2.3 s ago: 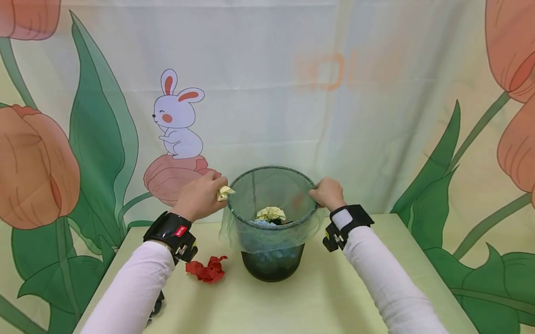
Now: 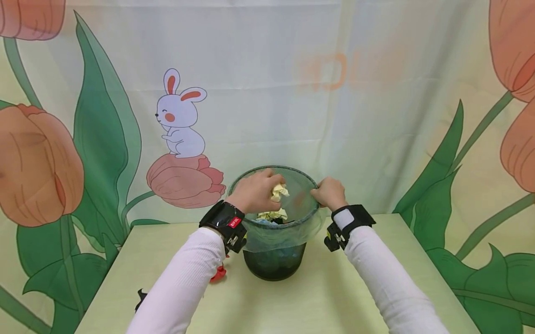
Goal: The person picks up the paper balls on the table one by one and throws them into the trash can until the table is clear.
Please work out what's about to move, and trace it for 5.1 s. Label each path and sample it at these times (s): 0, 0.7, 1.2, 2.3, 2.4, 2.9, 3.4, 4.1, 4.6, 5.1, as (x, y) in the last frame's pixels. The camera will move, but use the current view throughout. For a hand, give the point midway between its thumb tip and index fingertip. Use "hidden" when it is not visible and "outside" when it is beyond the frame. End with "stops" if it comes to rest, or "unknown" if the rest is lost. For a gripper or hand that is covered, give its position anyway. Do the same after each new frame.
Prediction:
yellow paper ball: (279, 192) (253, 216) stops
black paper ball: (141, 299) (141, 299) (141, 299) (141, 299) (141, 299) (160, 299) (160, 303) (163, 302) (174, 289) (182, 271)
left hand: (274, 191) (255, 189) (227, 192) (182, 243) (180, 251) (173, 283) (171, 291) (173, 290) (182, 278) (190, 261)

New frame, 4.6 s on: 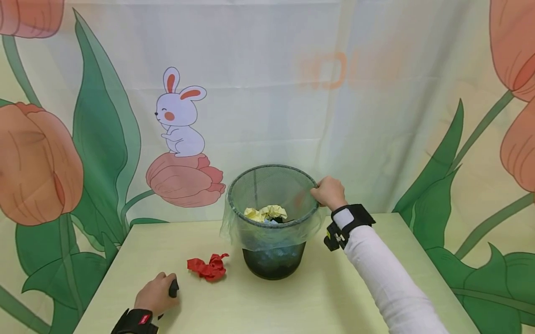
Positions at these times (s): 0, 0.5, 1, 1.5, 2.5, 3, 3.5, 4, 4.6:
black paper ball: (173, 288) (181, 269) (191, 247) (197, 227) (212, 200) (221, 187) (238, 181) (255, 179) (273, 182)
left hand: (181, 277) (189, 261) (199, 242) (202, 222) (215, 198) (223, 187) (239, 181) (254, 179) (269, 183)

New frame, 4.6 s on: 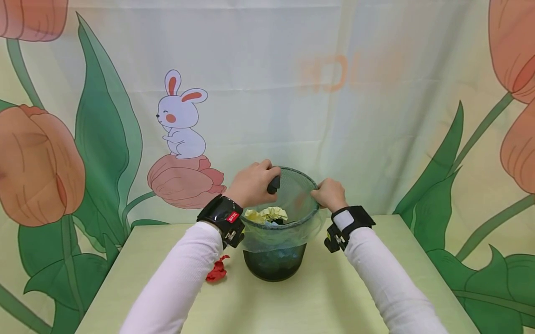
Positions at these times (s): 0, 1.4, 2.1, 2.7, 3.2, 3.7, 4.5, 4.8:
black paper ball: (273, 184) (296, 215) stops
left hand: (270, 184) (274, 184) (239, 181) (219, 194) (218, 216) (223, 232) (224, 255) (224, 263)

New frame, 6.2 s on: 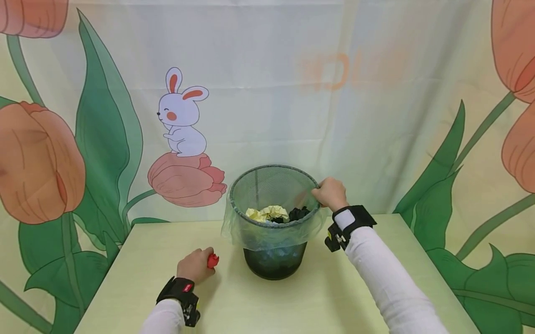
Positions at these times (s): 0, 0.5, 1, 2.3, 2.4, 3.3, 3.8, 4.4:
red paper ball: (212, 261) (206, 242) (206, 221) (224, 186) (227, 185) (259, 178) (269, 185) (273, 189)
left hand: (213, 253) (209, 237) (208, 217) (225, 186) (227, 184) (255, 178) (264, 185) (268, 189)

